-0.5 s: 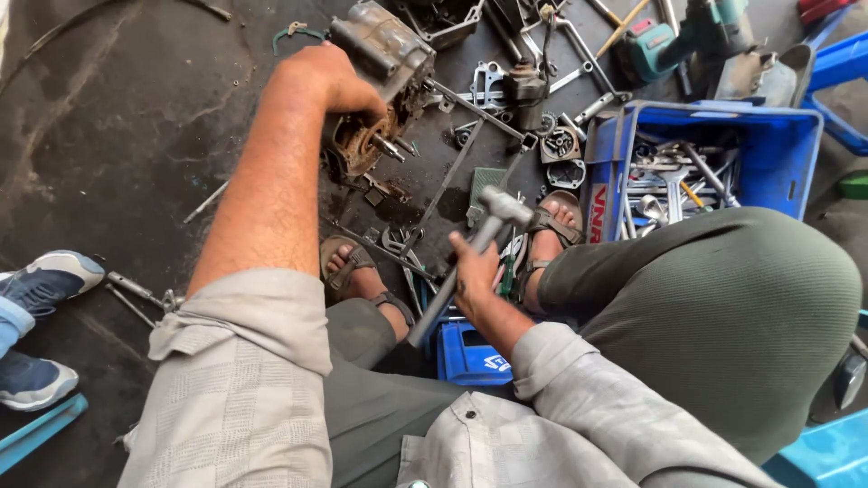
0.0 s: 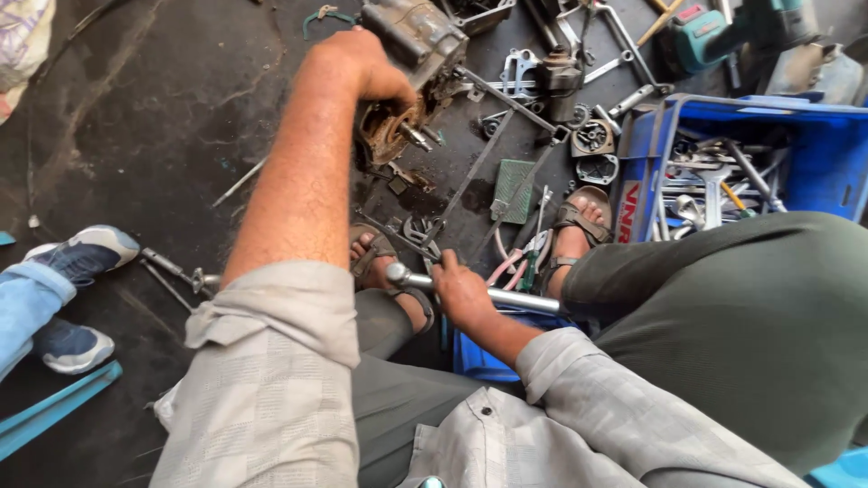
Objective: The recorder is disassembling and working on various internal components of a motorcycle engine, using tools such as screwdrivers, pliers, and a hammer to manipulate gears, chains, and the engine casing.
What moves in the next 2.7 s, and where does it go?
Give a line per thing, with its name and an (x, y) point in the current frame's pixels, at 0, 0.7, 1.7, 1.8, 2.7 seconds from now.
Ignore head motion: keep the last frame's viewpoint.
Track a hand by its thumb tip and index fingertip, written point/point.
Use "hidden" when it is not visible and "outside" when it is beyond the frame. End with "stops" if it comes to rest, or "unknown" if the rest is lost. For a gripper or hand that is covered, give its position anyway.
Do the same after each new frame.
metal hammer: (471, 291) (495, 281) (535, 266) (539, 262) (497, 223)
motorcycle engine block: (404, 75) (384, 85) (406, 85) (405, 86) (410, 76)
left hand: (403, 106)/(370, 72) (396, 105)/(388, 91) (422, 98)/(413, 76) (423, 94)/(410, 72) (430, 94)/(418, 75)
right hand: (445, 289)/(439, 278) (468, 278)/(462, 271) (505, 260)/(498, 258) (510, 259)/(501, 255) (539, 190)/(511, 197)

